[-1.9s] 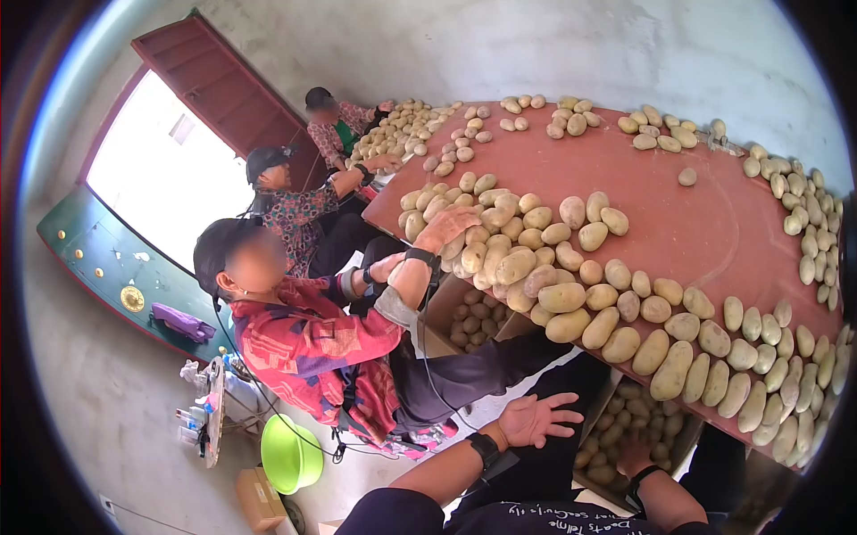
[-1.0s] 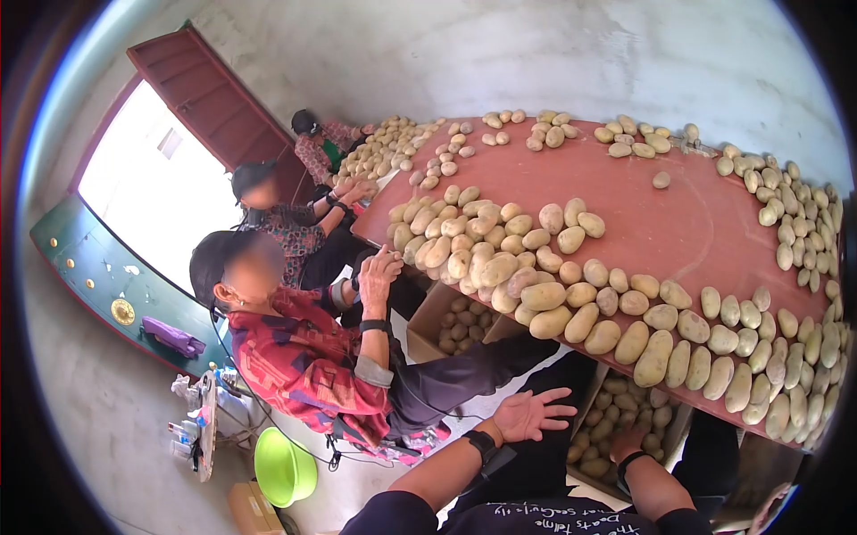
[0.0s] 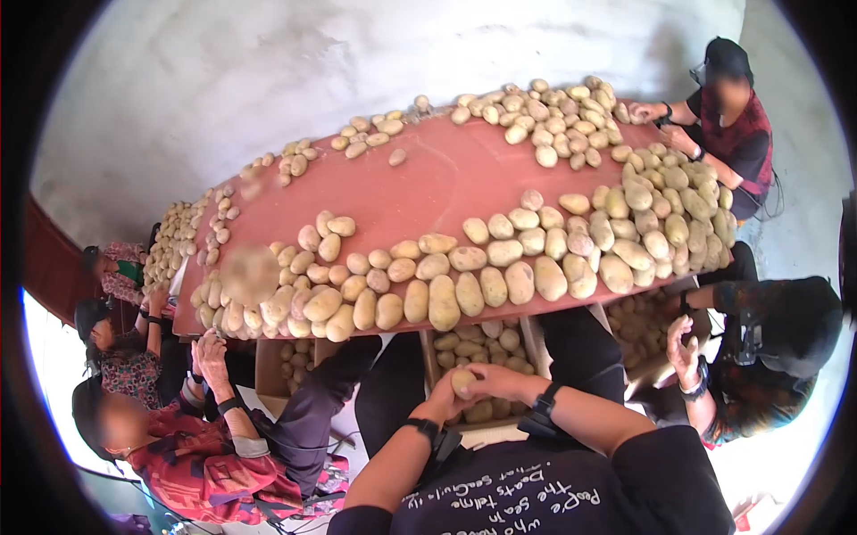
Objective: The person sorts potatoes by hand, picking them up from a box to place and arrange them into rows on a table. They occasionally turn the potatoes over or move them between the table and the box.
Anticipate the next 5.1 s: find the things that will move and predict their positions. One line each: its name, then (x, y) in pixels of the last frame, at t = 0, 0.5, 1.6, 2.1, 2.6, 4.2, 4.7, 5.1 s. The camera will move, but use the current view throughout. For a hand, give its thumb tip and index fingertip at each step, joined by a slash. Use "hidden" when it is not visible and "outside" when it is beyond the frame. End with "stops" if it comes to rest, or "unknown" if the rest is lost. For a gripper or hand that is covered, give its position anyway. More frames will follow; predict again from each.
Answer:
pale oval potato: (463, 383) (541, 248) (529, 251) stops
tan oval potato: hidden hidden hidden hidden hidden (493, 404) (364, 232) (369, 243)
left hand: (462, 367)/(479, 371) (458, 374)/(466, 377) (468, 375)/(468, 372) (484, 416)/(487, 402) (386, 285)/(381, 279) (502, 402)/(497, 394) (355, 222)/(360, 226) (357, 242)/(361, 232)
right hand: (465, 391)/(461, 379) (547, 264)/(552, 234) (532, 301)/(551, 296) (531, 321)/(548, 310) (529, 319)/(549, 311) (581, 305)/(562, 323) (575, 295)/(563, 309) (541, 301)/(560, 315)

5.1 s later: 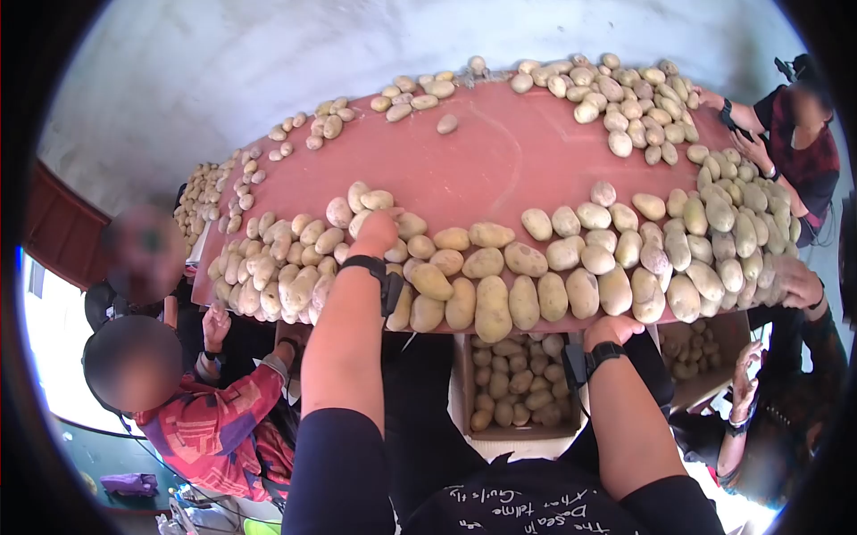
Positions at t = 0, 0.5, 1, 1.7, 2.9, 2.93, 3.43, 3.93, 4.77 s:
small oblong potato: hidden hidden hidden hidden (483, 216) (483, 216) (483, 216) (483, 216) (463, 213)
yellowish oval potato: hidden hidden hidden hidden hidden hidden (438, 216) (472, 213) (446, 218)
left hand: (393, 222)/(400, 211) (483, 379)/(491, 377) (515, 386)/(504, 375) (526, 398)/(516, 381) (450, 216)/(452, 205) (447, 214)/(449, 203) (439, 219)/(445, 202) (466, 219)/(469, 195) (449, 209)/(465, 189)
right hand: (597, 313)/(613, 330) (591, 327)/(613, 328) (596, 336)/(614, 331) (601, 332)/(614, 332) (585, 345)/(608, 338) (585, 347)/(608, 339) (584, 339)/(605, 331) (636, 326)/(616, 320) (621, 302)/(613, 313)

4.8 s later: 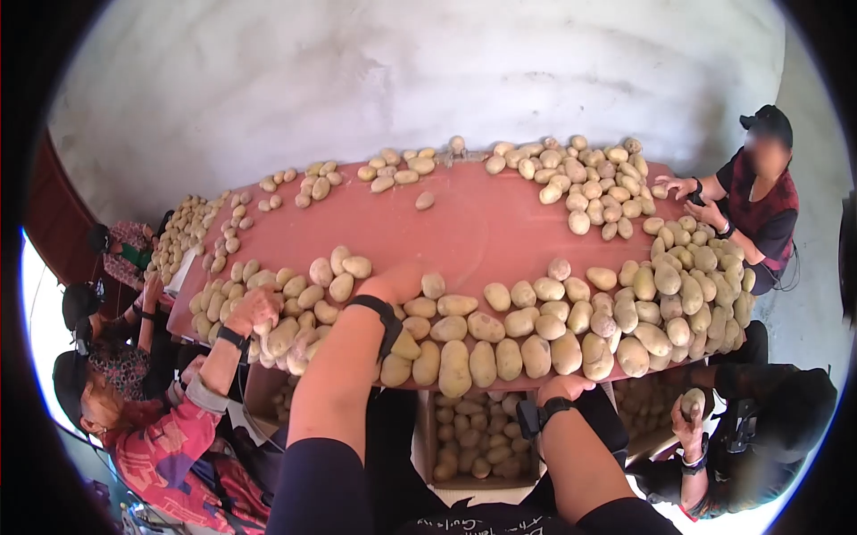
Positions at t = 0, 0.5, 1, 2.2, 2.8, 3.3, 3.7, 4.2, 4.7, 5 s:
golden potato: hidden hidden hidden hidden hidden hidden hidden hidden (477, 319) (475, 274)
tan oval potato: hidden hidden hidden hidden hidden hidden hidden (443, 457) (354, 450) (355, 452)
left hand: (421, 279)/(436, 263) (454, 450)/(459, 438) (456, 400)/(456, 384) (458, 284)/(452, 267) (471, 443)/(476, 440) (506, 403)/(502, 395) (494, 402)/(489, 393) (426, 458)/(448, 430) (336, 455)/(362, 431) (339, 451)/(363, 432)
right hand: (573, 363)/(567, 374) (590, 381)/(561, 382) (571, 383)/(569, 383) (541, 402)/(556, 392) (580, 364)/(573, 364) (490, 429)/(484, 429) (494, 441)/(494, 435) (507, 440)/(507, 424) (474, 323)/(471, 312) (471, 265)/(478, 263)

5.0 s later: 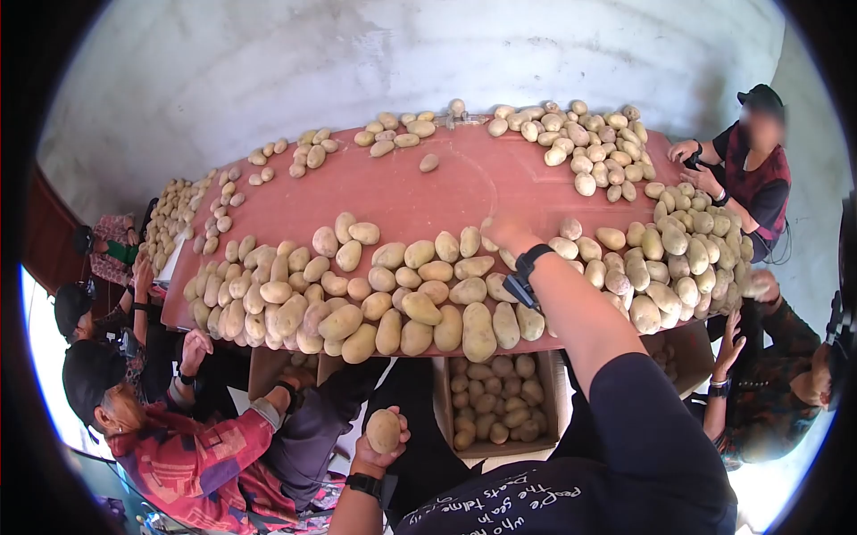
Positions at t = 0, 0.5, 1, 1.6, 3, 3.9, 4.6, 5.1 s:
tan oval potato: (383, 431) (462, 395) (528, 276) (513, 261) (513, 269) stops
left hand: (368, 432)/(391, 408) (455, 403)/(462, 382) (391, 424)/(416, 413) (369, 420)/(399, 407) (360, 414)/(384, 430) (360, 411)/(379, 434) (363, 410)/(390, 431) (366, 410)/(397, 422)
right hand: (486, 226)/(492, 224) (483, 409)/(461, 370) (532, 285)/(518, 253) (521, 259)/(516, 251) (495, 434)/(494, 431) (477, 352)/(485, 344) (479, 362)/(485, 354) (491, 362)/(496, 350)

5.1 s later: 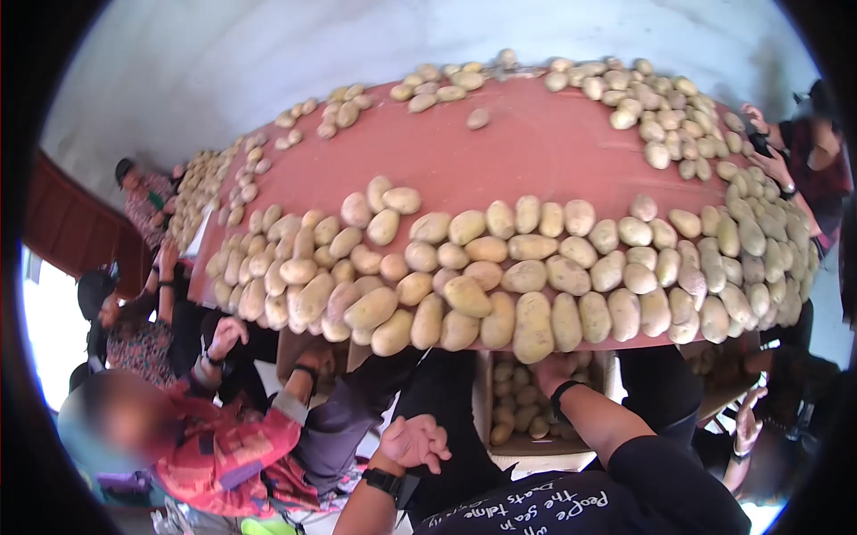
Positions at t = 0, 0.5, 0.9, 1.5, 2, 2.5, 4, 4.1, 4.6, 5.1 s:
pale oblong potato: hidden hidden (544, 378) (612, 186) (605, 206) stops
left hand: (395, 415)/(429, 432) (395, 415)/(431, 425) (398, 415)/(435, 425) (400, 414)/(435, 422) stops
right hand: (539, 350)/(546, 336) (547, 359)/(547, 345) (542, 391)/(551, 383) (609, 189)/(615, 183) (605, 207)/(614, 200) (610, 176)/(617, 177) (560, 391)/(559, 378) (561, 379)/(561, 364) (568, 374)/(564, 354) (566, 368)/(565, 352)

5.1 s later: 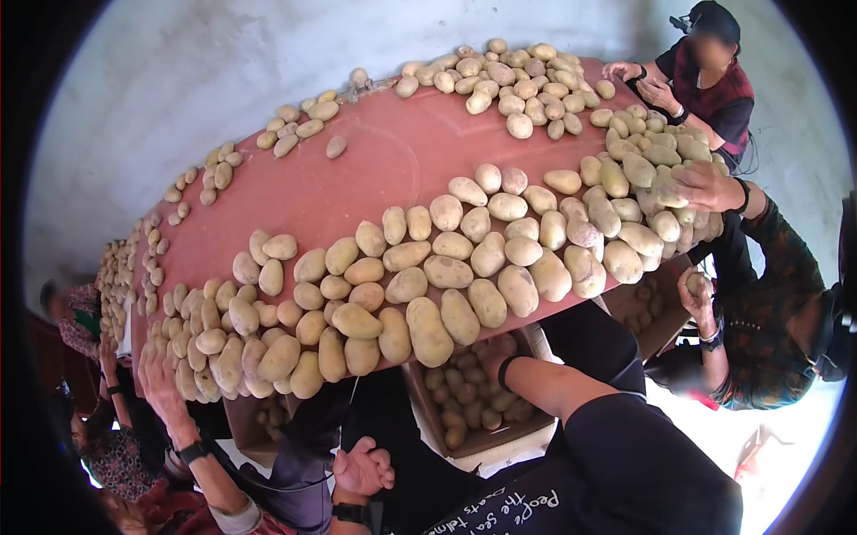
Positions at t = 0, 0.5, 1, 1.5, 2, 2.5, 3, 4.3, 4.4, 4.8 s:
pale round potato: hidden hidden (486, 410) (587, 227) (535, 202) stops
right hand: (493, 355)/(487, 341) (494, 359)/(494, 345) (502, 425)/(501, 400) (575, 264)/(578, 243) (543, 228)/(528, 205) (531, 270)/(527, 244) (545, 259)/(551, 233) (569, 202)/(582, 187) (572, 207)/(582, 195) (496, 373)/(495, 369)

